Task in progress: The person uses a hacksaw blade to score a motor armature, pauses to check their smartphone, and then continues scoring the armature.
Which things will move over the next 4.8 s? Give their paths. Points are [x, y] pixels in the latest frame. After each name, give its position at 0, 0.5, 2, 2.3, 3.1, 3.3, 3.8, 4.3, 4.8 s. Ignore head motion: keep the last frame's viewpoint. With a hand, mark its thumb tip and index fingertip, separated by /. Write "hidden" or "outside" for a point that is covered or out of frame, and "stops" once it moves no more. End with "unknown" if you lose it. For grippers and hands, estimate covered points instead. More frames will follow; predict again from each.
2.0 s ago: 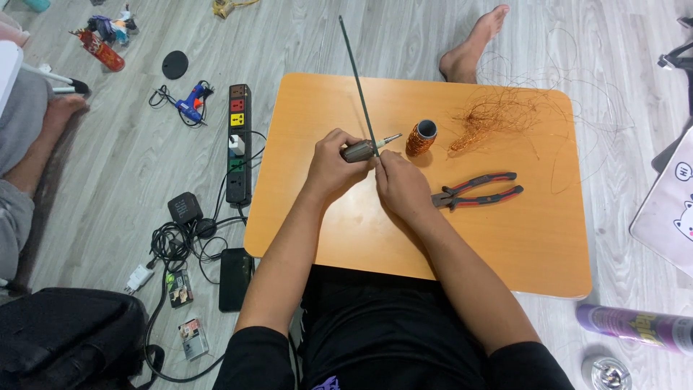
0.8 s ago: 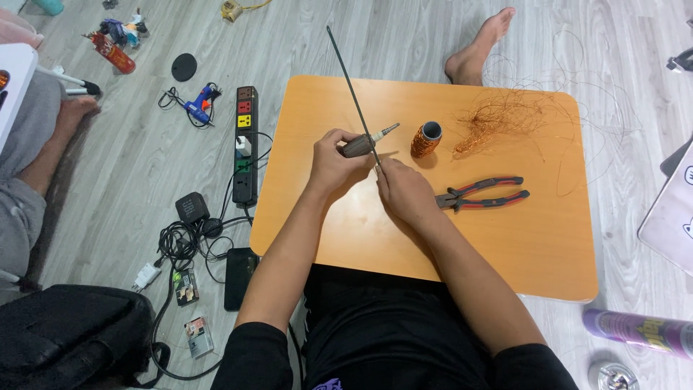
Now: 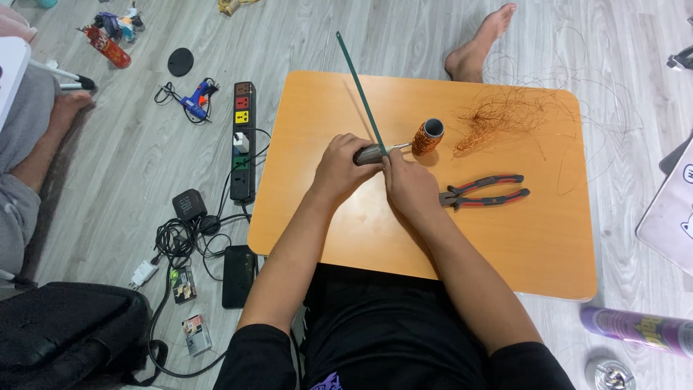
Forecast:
green hacksaw blade: [364, 101] [365, 102] [370, 100] [369, 98] [371, 99] [370, 104] [378, 104] [375, 103] [371, 104]
left hand: [383, 167]/[374, 148] [382, 159]/[374, 149] [375, 145]/[363, 157] stops
right hand: [384, 160]/[393, 169] [386, 162]/[395, 170] [384, 163]/[394, 172] [383, 161]/[391, 169] [389, 168]/[393, 174] [392, 169]/[394, 175] stops

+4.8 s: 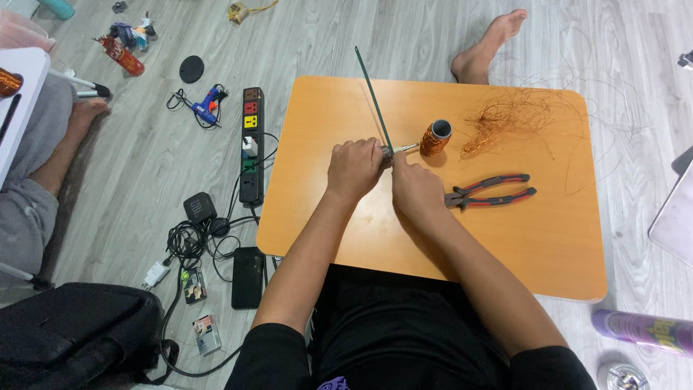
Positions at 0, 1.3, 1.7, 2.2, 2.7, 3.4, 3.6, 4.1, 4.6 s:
right hand: [398, 174]/[402, 174] [399, 174]/[400, 173] [401, 179]/[401, 178] [401, 177]/[400, 177] [397, 172]/[399, 175] [394, 166]/[397, 172] [393, 167]/[397, 173] [394, 158]/[394, 159] [395, 167]/[395, 169]

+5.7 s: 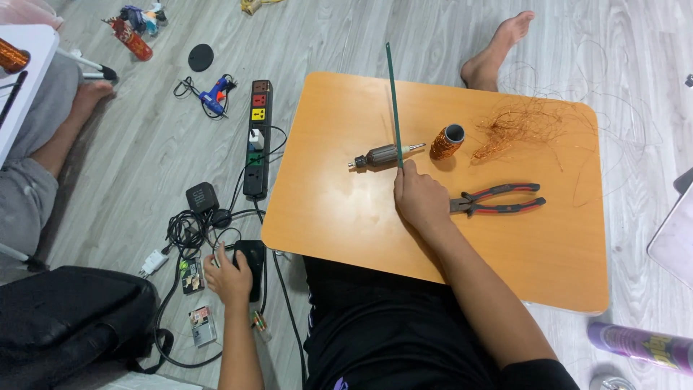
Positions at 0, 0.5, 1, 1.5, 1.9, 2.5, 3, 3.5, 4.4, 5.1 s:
black smartphone: [248, 270] [248, 271] [249, 273] [240, 255] [251, 256] [250, 256] [251, 256] [251, 256] [247, 253] [247, 238]
left hand: [237, 252]/[222, 244] [258, 261]/[242, 253] [265, 267]/[247, 266] [208, 252]/[237, 233] [226, 249]/[249, 232] [224, 245]/[256, 237] [226, 245]/[259, 238] [226, 242]/[258, 236] [223, 240]/[252, 232] [217, 224]/[241, 216]

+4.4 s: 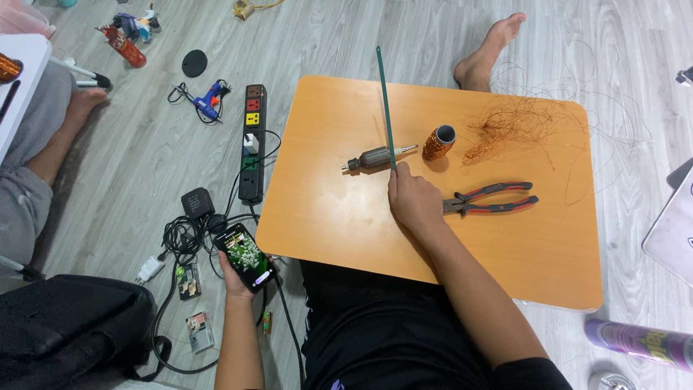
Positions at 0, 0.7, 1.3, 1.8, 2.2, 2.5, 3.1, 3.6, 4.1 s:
green hacksaw blade: [387, 113] [387, 112] [387, 111] [386, 113] [387, 114] [379, 111] [393, 83] [381, 79] [373, 113]
grey motor armature with metal shaft: [376, 158] [376, 158] [376, 158] [376, 158] [376, 158] [379, 156] [380, 147] [364, 139] [379, 159]
black smartphone: [245, 258] [244, 243] [241, 257] [244, 272] stops
left hand: [220, 246]/[249, 236] [214, 229]/[238, 221] [250, 254]/[233, 239] [233, 247]/[217, 245] [310, 165]/[303, 150] [385, 169]/[374, 153] [398, 160]/[381, 154] [383, 151]/[372, 143] [388, 176]/[380, 153]
right hand: [392, 175]/[400, 183] [392, 175]/[401, 182] [393, 174]/[401, 182] [392, 173]/[399, 179] [393, 175]/[400, 182] [396, 173]/[402, 178] [410, 152]/[410, 161] [404, 156]/[402, 162] [394, 166]/[401, 171]

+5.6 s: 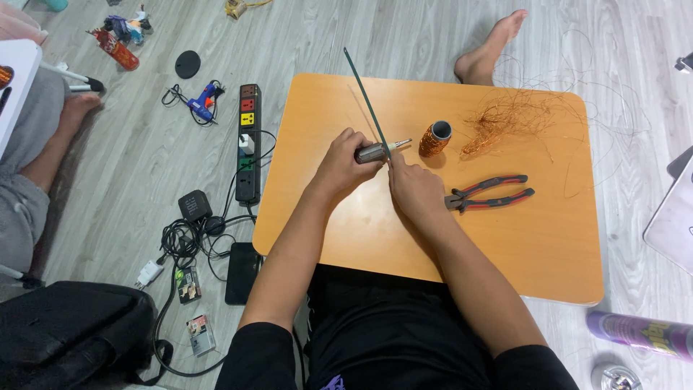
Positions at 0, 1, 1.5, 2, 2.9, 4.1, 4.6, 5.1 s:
green hacksaw blade: [369, 108] [373, 115] [372, 107] [372, 102] [395, 89] [369, 107] [373, 113] [374, 101]
right hand: [390, 167]/[399, 174] [393, 177]/[399, 179] [393, 174]/[397, 174] [391, 164]/[396, 167] [406, 150]/[409, 161] [389, 167]/[396, 173] [390, 172]/[396, 178] [390, 158]/[396, 167]

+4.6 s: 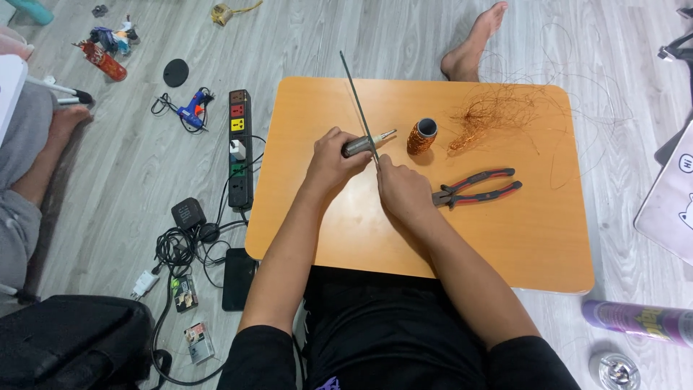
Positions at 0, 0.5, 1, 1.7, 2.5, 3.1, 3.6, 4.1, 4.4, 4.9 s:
green hacksaw blade: [361, 113] [361, 100] [371, 102] [358, 103] [364, 108] [367, 113] [366, 108] [362, 104] [365, 100] [366, 107]

